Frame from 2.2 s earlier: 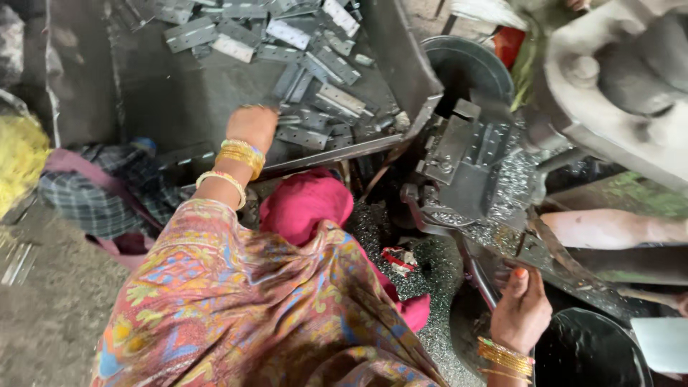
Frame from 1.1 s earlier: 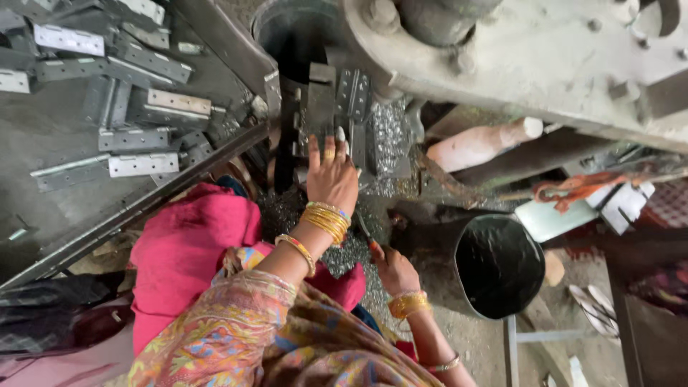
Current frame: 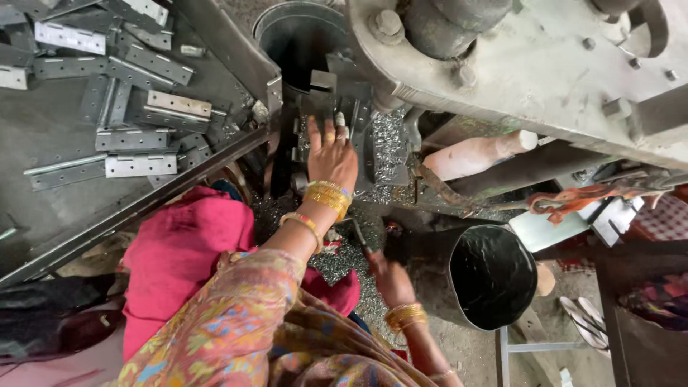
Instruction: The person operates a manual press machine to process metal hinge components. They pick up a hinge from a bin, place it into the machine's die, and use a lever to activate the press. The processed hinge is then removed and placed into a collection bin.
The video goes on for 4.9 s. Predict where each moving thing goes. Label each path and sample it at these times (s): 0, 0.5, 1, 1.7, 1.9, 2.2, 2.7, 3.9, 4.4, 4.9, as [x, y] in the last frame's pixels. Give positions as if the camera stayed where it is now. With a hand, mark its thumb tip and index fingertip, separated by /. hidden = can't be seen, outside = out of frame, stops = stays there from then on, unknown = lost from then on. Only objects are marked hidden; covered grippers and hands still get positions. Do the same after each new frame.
metal press lever handle: [361, 239] [360, 243] [383, 232] [384, 225] [366, 229] [364, 217] [375, 232] [386, 229] [381, 221] [418, 222]
grey steel hinge: [353, 121] [356, 115] [350, 171] [359, 153] [358, 141] [345, 121] [355, 108] [363, 110] stops
bluish steel hinge: [105, 102] [105, 102] [105, 102] [105, 102] [105, 102] [105, 102] [105, 102] [105, 102] [114, 110] [339, 202]
left hand: [346, 151]/[345, 142] [347, 143]/[348, 128] [361, 182]/[364, 166] [353, 173]/[347, 167] [354, 165]/[345, 145] [345, 156]/[333, 143] [351, 144]/[345, 132] [143, 146]/[144, 115] [136, 144]/[143, 134] [343, 212]/[337, 200]
right hand: [377, 255]/[376, 254] [375, 252]/[372, 270] [415, 208]/[406, 209] [401, 215]/[405, 219] [373, 240]/[379, 258] [380, 240]/[382, 227] [381, 243]/[384, 255] [406, 220]/[414, 227] [401, 211]/[412, 213] [339, 228]/[346, 201]

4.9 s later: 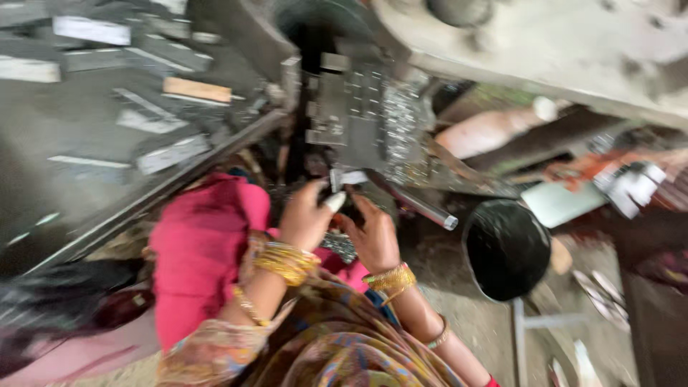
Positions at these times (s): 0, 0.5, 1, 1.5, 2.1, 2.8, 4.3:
metal press lever handle: [414, 202] [380, 193] [378, 222] [373, 233] [369, 224] [365, 217] [375, 209]
grey steel hinge: [365, 95] [365, 95] [355, 82] [348, 81] [351, 70] hidden hidden
bluish steel hinge: [334, 185] [354, 138] [355, 131] [348, 127] [351, 115] [347, 87] [360, 162]
left hand: [340, 197]/[333, 186] [345, 153]/[341, 133] [351, 153]/[342, 146] [352, 146]/[343, 128] [344, 144]/[341, 133] [344, 125]/[343, 112] [358, 183]/[347, 169]
right hand: [337, 213]/[343, 186] [384, 207]/[401, 186] [374, 241]/[387, 239] [374, 239]/[390, 238] [370, 243]/[385, 247] [370, 235]/[377, 242] [379, 217]/[395, 210]

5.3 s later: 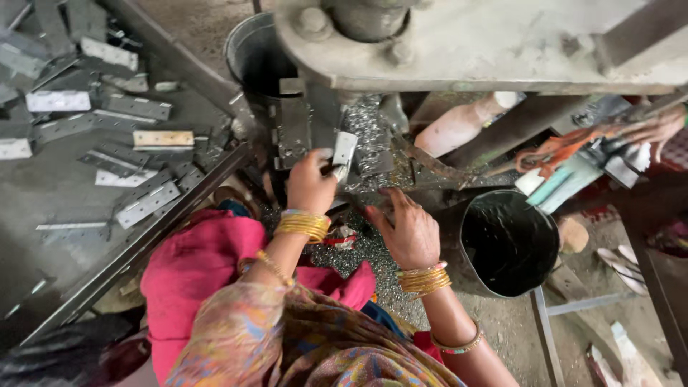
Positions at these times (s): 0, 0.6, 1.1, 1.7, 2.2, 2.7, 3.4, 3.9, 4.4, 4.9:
metal press lever handle: [363, 212] [391, 228] [362, 209] [366, 236] [365, 235] [371, 225] [378, 233] [367, 216] [376, 212] [374, 221]
bluish steel hinge: [343, 149] [372, 182] [333, 150] [332, 134] [328, 119] [335, 100] [325, 104] [325, 104] [325, 104] [328, 91]
bright silver hinge: [145, 200] [145, 200] [145, 200] [145, 200] [145, 200] [145, 200] [152, 177] [313, 146] [337, 144] [334, 139]
left hand: [344, 173]/[335, 160] [353, 171]/[350, 159] [343, 173]/[326, 157] [335, 154]/[324, 140] [330, 144]/[323, 128] [334, 136]/[333, 123] [156, 202]/[152, 191] [297, 157]/[292, 136] [340, 168]/[334, 167] [339, 172]/[329, 165]
right hand: [368, 208]/[384, 187] [393, 197]/[395, 176] [373, 223]/[386, 211] [371, 243]/[387, 246] [367, 247]/[383, 247] [370, 251]/[384, 248] [396, 223]/[401, 218] [373, 237]/[385, 223] [381, 234]/[398, 224] [375, 245]/[391, 247]

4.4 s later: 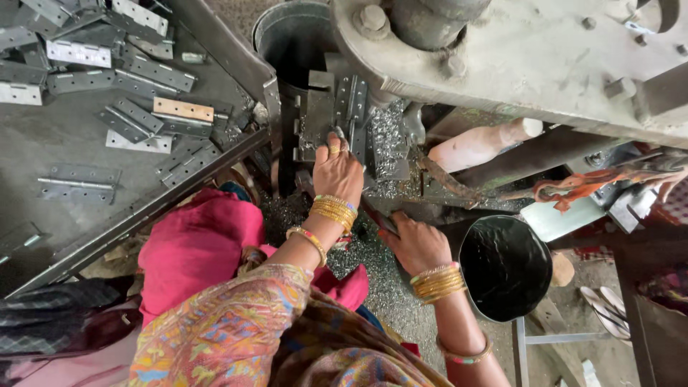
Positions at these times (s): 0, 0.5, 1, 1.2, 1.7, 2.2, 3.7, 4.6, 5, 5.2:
metal press lever handle: [377, 218] [372, 226] [366, 240] [371, 236] [363, 225] [366, 227] [367, 242] [371, 233] [368, 235] [363, 242]
bluish steel hinge: [351, 100] [349, 92] [341, 84] [347, 89] hidden hidden hidden hidden hidden hidden
bright silver hinge: [353, 145] [351, 141] [342, 130] [349, 133] [342, 106] [347, 159] [349, 136] [346, 121] [344, 116] [339, 107]
left hand: [349, 170]/[342, 167] [348, 174]/[338, 165] [340, 155]/[333, 141] [339, 156]/[335, 150] [335, 146]/[334, 131] [340, 187]/[336, 163] [349, 157]/[339, 142] [339, 154]/[335, 146] [339, 148]/[335, 134] [341, 145]/[337, 127]
right hand: [380, 241]/[397, 233] [371, 251]/[386, 255] [370, 248]/[386, 252] [369, 251]/[385, 251] [366, 253]/[382, 255] [377, 228]/[388, 220] [364, 252]/[379, 258] [366, 249]/[383, 249] [365, 247]/[380, 246] [366, 253]/[380, 255]

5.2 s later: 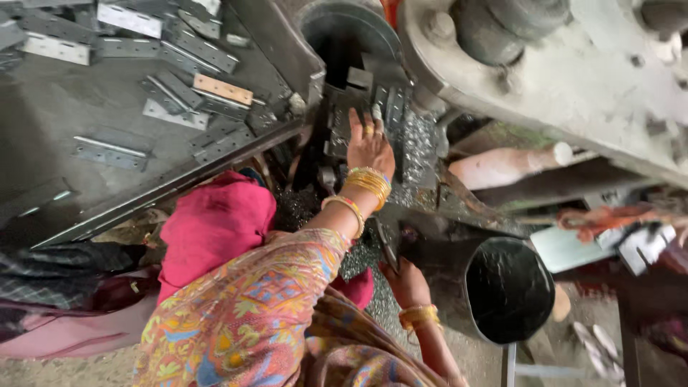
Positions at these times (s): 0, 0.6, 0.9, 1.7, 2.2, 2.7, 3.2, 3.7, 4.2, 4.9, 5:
metal press lever handle: [386, 247] [397, 247] [391, 237] [407, 219] [401, 234] [396, 236] [387, 247] [391, 244] [392, 228] [396, 219] [397, 214]
bright silver hinge: [388, 110] [395, 113] [395, 113] [395, 113] [400, 101] [402, 94] [395, 91] hidden hidden hidden hidden
copper-tinted shiny hinge: [222, 91] [221, 81] [310, 137] [395, 157] [394, 148] [395, 142] [388, 140] [389, 124] [392, 121] [377, 163] [379, 162]
left hand: [384, 146]/[382, 128] [220, 89]/[228, 84] [293, 135]/[286, 121] [390, 167]/[381, 143] [387, 161]/[379, 157] [389, 166]/[379, 148] [379, 156]/[378, 142] [378, 152]/[381, 135] [381, 159]/[376, 138] [380, 172]/[379, 163] [370, 177]/[370, 168]
right hand: [388, 259]/[400, 263] [393, 265]/[404, 269] [384, 246]/[400, 235] [404, 241]/[427, 228] [396, 252]/[413, 248] [397, 253]/[412, 254] [389, 256]/[404, 261] [387, 259]/[401, 263] [402, 243]/[414, 241] [405, 224]/[420, 221] [405, 225]/[420, 220]

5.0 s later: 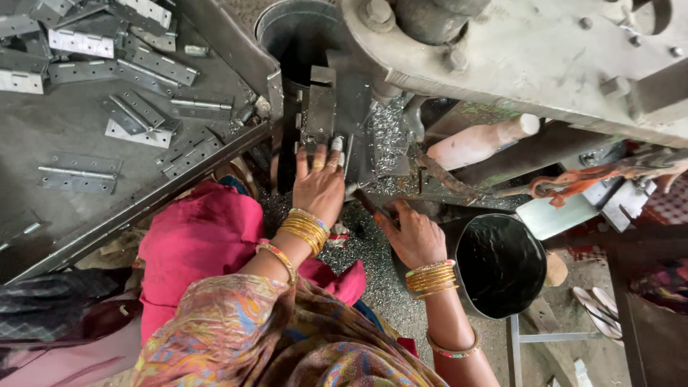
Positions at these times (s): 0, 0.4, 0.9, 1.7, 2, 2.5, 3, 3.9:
metal press lever handle: [371, 207] [375, 225] [373, 229] [371, 231] [367, 235] [375, 246] [379, 233] [380, 217]
copper-tinted shiny hinge: [347, 158] [358, 135] [352, 127] [356, 108] [348, 102] [354, 109] stops
dark grey steel hinge: [134, 112] [134, 112] [134, 112] [134, 112] [134, 112] [80, 128] [137, 137] [356, 161]
left hand: [339, 175]/[340, 165] [356, 154]/[346, 141] [351, 160]/[345, 153] [345, 143]/[343, 129] [352, 138]/[348, 121] [174, 148]/[173, 130] [188, 141]/[180, 131] [369, 177]/[350, 161]
right hand: [379, 216]/[395, 209] [379, 242]/[395, 244] [373, 243]/[387, 251] [368, 245]/[383, 248] [371, 250]/[387, 252] [375, 258]/[384, 259] [367, 233]/[378, 215] [388, 234]/[401, 222]

